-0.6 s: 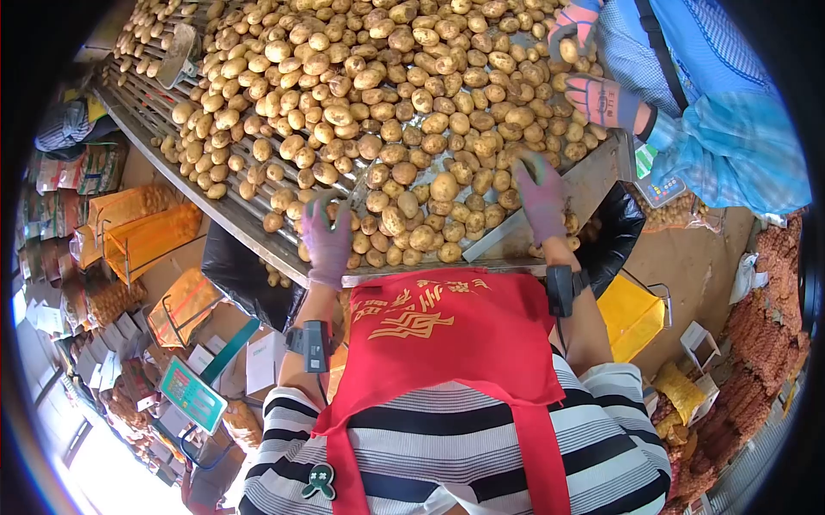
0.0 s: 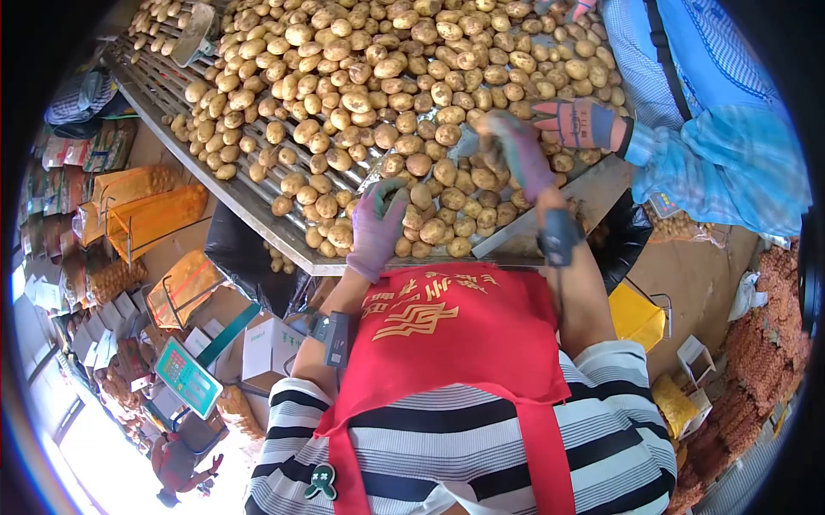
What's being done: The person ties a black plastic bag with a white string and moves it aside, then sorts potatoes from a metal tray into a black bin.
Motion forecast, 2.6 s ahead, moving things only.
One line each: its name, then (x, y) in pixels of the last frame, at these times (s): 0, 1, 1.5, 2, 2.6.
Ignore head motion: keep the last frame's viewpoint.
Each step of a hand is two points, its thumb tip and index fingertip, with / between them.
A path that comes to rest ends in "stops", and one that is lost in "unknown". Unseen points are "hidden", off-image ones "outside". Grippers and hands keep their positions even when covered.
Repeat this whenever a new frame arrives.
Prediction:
yellow potato: hidden hidden hidden (550, 216) (578, 225)
yellow potato: hidden hidden hidden (546, 232) (570, 239)
left hand: (408, 196)/(404, 183) (463, 174)/(458, 170) (453, 183)/(449, 176) (553, 198)/(546, 167) (515, 157)/(507, 146)
right hand: (479, 137)/(481, 132) (540, 192)/(541, 180) (537, 187)/(533, 176) (581, 216)/(564, 204) (720, 250)/(713, 241)

